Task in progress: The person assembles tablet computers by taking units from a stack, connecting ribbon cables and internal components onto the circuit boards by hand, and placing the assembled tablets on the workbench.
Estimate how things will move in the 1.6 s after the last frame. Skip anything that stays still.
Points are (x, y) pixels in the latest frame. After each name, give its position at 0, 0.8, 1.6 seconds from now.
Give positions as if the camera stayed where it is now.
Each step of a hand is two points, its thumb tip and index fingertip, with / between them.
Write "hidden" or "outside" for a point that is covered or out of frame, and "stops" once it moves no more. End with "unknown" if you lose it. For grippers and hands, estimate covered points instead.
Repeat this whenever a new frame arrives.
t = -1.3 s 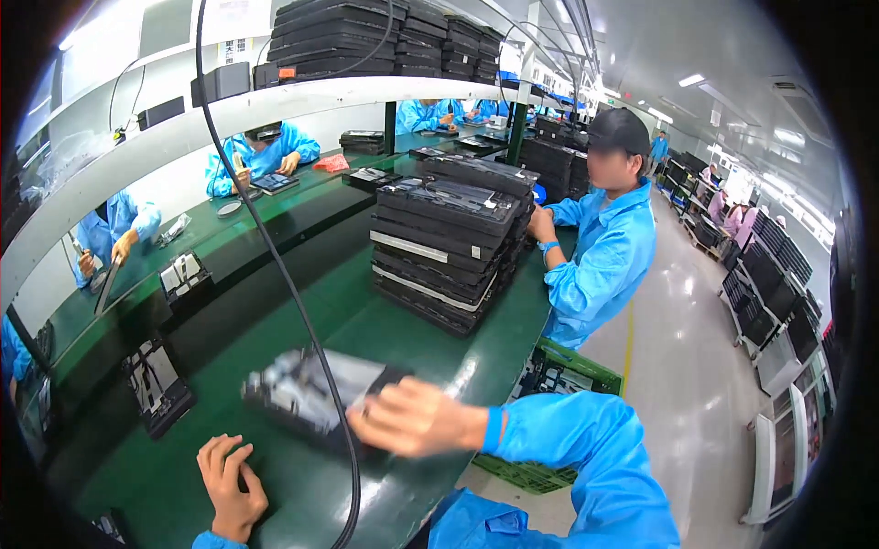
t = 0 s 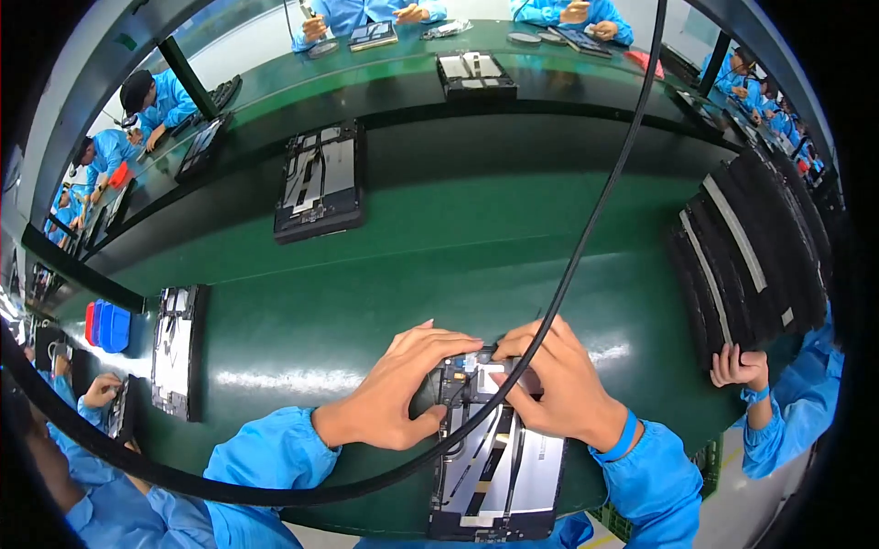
open tablet in black foam tray: (499, 446) (543, 441) (559, 434)
left hand: (434, 409)/(477, 343) (483, 412)/(537, 343) (489, 432)/(509, 411)
right hand: (498, 378)/(498, 360) (550, 381)/(560, 374) (571, 412)/(578, 401)

